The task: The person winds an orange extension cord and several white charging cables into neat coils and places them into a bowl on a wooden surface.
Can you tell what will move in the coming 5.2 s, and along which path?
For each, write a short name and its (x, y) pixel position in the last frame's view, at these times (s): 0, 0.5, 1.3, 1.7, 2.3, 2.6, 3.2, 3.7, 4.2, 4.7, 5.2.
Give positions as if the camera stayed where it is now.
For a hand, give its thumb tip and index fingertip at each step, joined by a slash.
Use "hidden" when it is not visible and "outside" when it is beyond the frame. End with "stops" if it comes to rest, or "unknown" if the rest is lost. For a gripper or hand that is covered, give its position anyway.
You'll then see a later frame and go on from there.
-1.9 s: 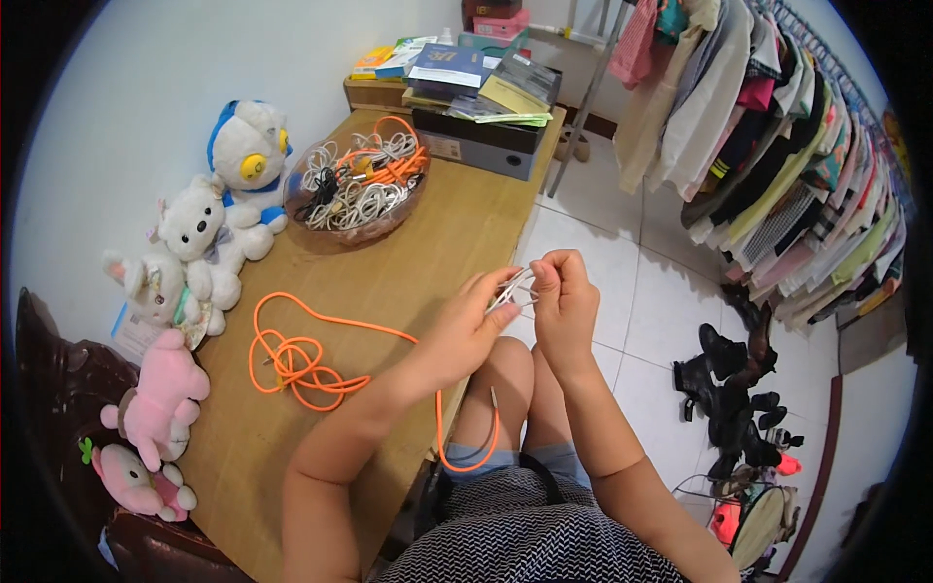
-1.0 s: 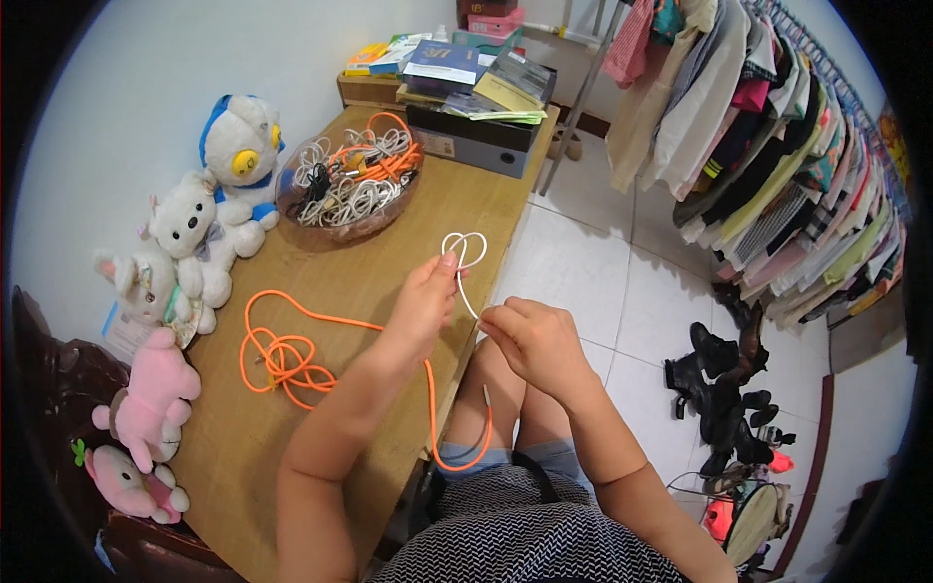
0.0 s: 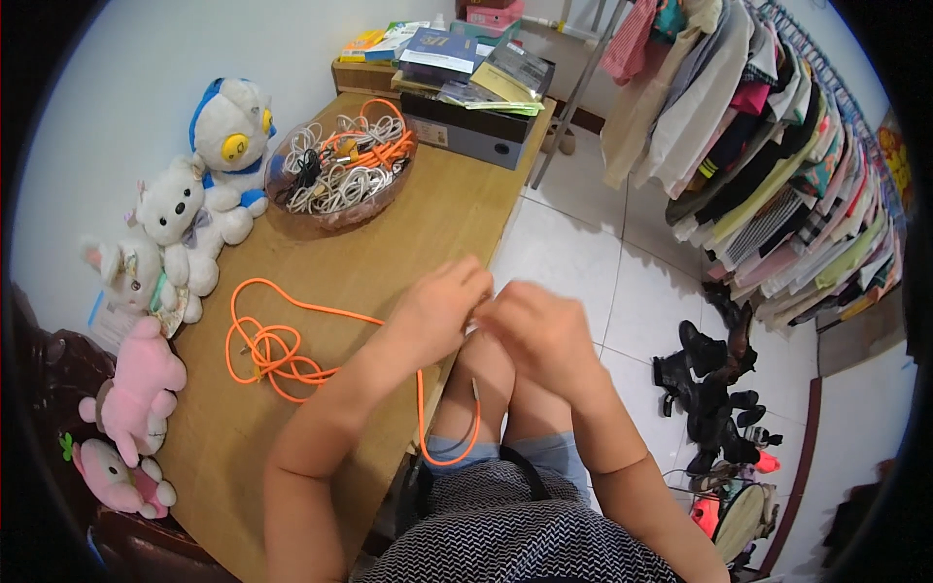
white charging cable: (475, 316) (489, 276) (501, 285) (504, 290) (531, 281) (404, 172) hidden hidden hidden hidden hidden
long orange cord: (276, 350) (276, 350) (276, 350) (276, 350) (276, 350) (276, 350) (283, 354) (382, 342) (450, 331) (425, 314) (421, 285)
left hand: (470, 289)/(473, 280) (464, 264)/(457, 258) (476, 273)/(483, 261) (480, 287)/(490, 271) (491, 300)/(503, 293) (377, 195)/(372, 186) (461, 372)/(461, 357) (406, 298)/(422, 295) (509, 296)/(509, 313) (465, 243)/(491, 245) (409, 230)/(452, 254)
right hand: (496, 325)/(493, 317) (478, 314)/(480, 294) (493, 303)/(488, 314) (492, 302)/(491, 320) (535, 301)/(540, 275) (534, 305)/(534, 283) (439, 396)/(450, 398) (703, 277)/(676, 308) (747, 294)/(712, 314) (538, 271)/(516, 279) (479, 307)/(474, 295)

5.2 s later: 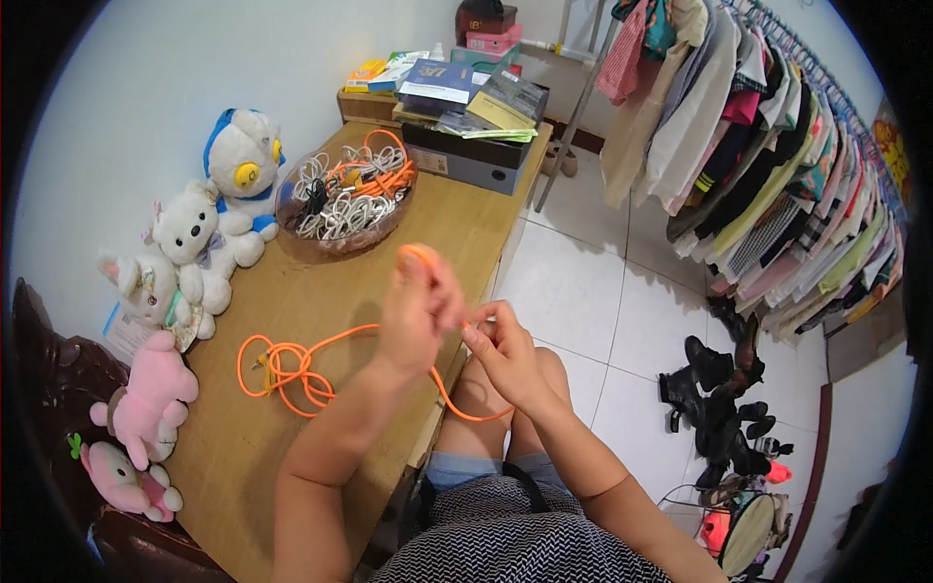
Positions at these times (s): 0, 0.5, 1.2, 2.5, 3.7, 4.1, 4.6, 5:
long orange cord: (415, 306) (403, 296) (462, 321) (382, 324) (350, 300) (236, 300) (462, 328) (363, 296)
left hand: (401, 256)/(441, 277) (384, 244)/(411, 263) (460, 275)/(484, 269) (313, 228)/(354, 264) (286, 233)/(339, 267) (176, 243)/(215, 243) (486, 315)/(488, 334) (313, 236)/(371, 252)
right hand: (471, 326)/(467, 315) (462, 343)/(463, 345) (500, 308)/(499, 299) (489, 353)/(478, 332) (456, 355)/(447, 315) (466, 365)/(464, 355) (497, 282)/(496, 291) (479, 347)/(477, 358)

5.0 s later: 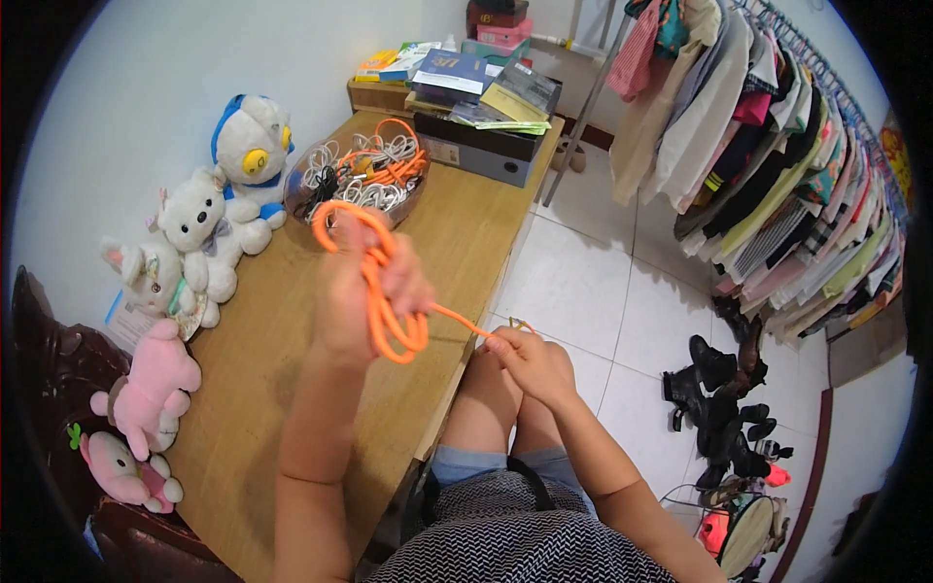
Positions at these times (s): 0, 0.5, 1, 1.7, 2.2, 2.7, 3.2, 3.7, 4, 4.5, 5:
long orange cord: (376, 284) (474, 337) (405, 281) (456, 298) (370, 269) (459, 305) (389, 273) (478, 345) (500, 320) (523, 323) (469, 263)
left hand: (328, 221)/(388, 238) (490, 332)/(508, 330) (398, 219)/(433, 219) (497, 301)/(489, 290) (381, 221)/(389, 219) (489, 311)/(485, 290) (411, 227)/(393, 223) (447, 298)/(505, 275) (521, 352)/(526, 292) (520, 353)/(515, 324) (463, 247)/(437, 252)
right hand: (490, 339)/(487, 350) (495, 312)/(536, 263) (495, 334)/(481, 348) (503, 290)/(504, 292) (494, 361)/(494, 349) (522, 286)/(520, 287) (490, 376)/(501, 367) (484, 332)/(491, 311) (502, 301)/(517, 293) (497, 294)/(489, 286) (501, 355)/(497, 343)

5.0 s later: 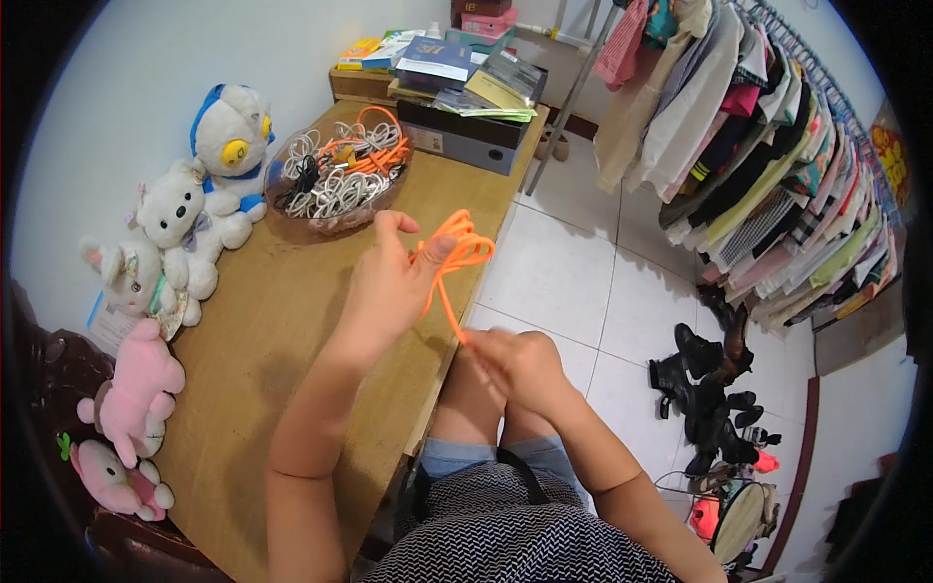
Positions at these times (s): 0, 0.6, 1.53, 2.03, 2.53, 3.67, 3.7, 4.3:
long orange cord: (452, 252) (476, 284) (491, 288) (499, 290) (370, 135) (378, 168) stops
left hand: (446, 235)/(419, 241) (448, 255)/(451, 253) (467, 258)/(487, 266) (498, 296)/(499, 266) (383, 149)/(361, 130) (390, 262)/(396, 217) (403, 297)/(413, 249) (379, 473)/(395, 444)
right hand: (488, 346)/(483, 334) (488, 320)/(485, 302) (495, 317)/(490, 323) (515, 290)/(509, 281) (497, 297)/(492, 288) (498, 327)/(490, 325) (501, 325)/(493, 323) (437, 224)/(429, 203)

